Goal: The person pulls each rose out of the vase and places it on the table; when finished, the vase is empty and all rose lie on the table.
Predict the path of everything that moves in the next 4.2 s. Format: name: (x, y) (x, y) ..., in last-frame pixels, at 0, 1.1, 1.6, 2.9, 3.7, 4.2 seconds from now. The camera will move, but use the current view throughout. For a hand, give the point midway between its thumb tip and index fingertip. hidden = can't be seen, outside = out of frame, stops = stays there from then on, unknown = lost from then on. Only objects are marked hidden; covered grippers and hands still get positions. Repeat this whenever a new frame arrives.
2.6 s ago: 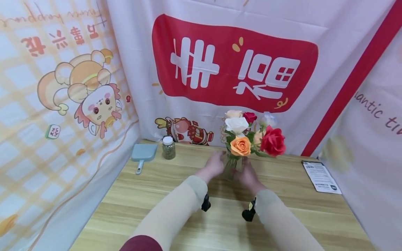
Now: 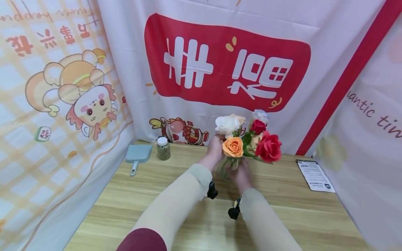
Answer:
white rose: hidden (170, 105) (176, 150) (188, 161) stops
large red rose: (268, 147) (268, 147) (268, 147) (268, 147) (246, 139) (257, 141)

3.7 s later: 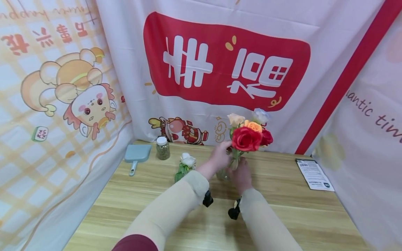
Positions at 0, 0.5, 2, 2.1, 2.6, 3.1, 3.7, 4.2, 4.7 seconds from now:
large red rose: (246, 139) (258, 140) (266, 134) (263, 126) (214, 79) (177, 110) (171, 152) (174, 157) (172, 157)
orange rose: (253, 127) (253, 127) (253, 127) (253, 127) (253, 127) (253, 127) (253, 127) (253, 127) (231, 146)
left hand: (233, 149) (241, 146) (247, 141) (245, 136) (215, 107) (170, 130) (162, 166) (170, 160) (227, 152)

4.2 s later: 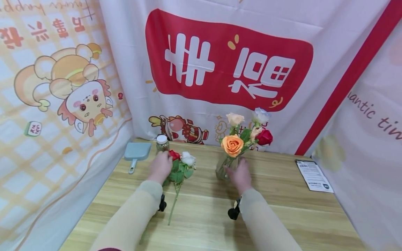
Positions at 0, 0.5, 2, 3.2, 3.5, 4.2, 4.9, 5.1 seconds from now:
small dark red rose: (264, 137) (264, 137) (264, 137) (264, 137) (264, 137) (264, 137) (255, 137) (243, 132)
orange rose: (232, 145) (233, 145) (231, 118) (232, 126) (228, 133) (225, 124) (203, 131) (203, 131)
left hand: (170, 158) (228, 151) (232, 124) (229, 135) (231, 135) (230, 144) (243, 145) (236, 140)

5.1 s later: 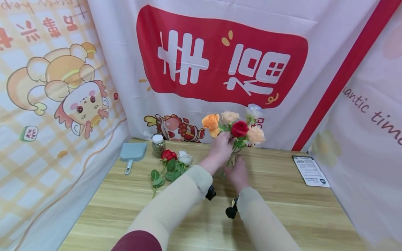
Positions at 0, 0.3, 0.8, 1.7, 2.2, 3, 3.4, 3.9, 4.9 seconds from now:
small dark red rose: (239, 129) (226, 118) (239, 117) (219, 56) (156, 100) (201, 154) (209, 156) stops
pale peach rose: (256, 135) (256, 135) (256, 135) (256, 135) (256, 135) (256, 135) (256, 135) (256, 135) (235, 130)
left hand: (232, 138) (229, 131) (231, 128) (218, 94) (164, 119) (199, 164) (215, 158) (227, 153) (226, 152)
right hand: (227, 159) (226, 159) (226, 159) (226, 159) (226, 159) (226, 159) (226, 160) (228, 161) (231, 136)

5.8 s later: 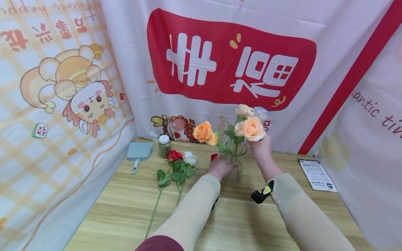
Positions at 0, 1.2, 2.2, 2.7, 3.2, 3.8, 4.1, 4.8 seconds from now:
cream rose: (244, 111) (244, 111) (244, 111) (244, 111) (244, 111) (244, 111) (243, 121) (238, 116)
pale peach rose: (252, 129) (248, 127) (257, 118) (246, 124) (265, 130) (258, 127) (258, 135) (258, 135)
right hand: (245, 131) (242, 139) (246, 127) (246, 128) (252, 129) (244, 138) (239, 136) (234, 130)

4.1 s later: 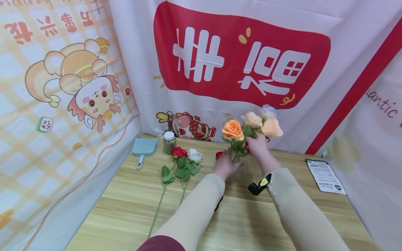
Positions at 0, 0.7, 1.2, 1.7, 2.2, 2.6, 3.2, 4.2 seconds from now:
cream rose: (252, 120) (247, 115) (298, 73) (354, 87) (272, 162) (269, 164) (265, 166) (265, 166)
orange rose: (232, 130) (232, 130) (232, 130) (232, 130) (232, 130) (232, 130) (238, 142) (324, 96)
right hand: (245, 134) (241, 129) (279, 87) (333, 106) (269, 172) unknown

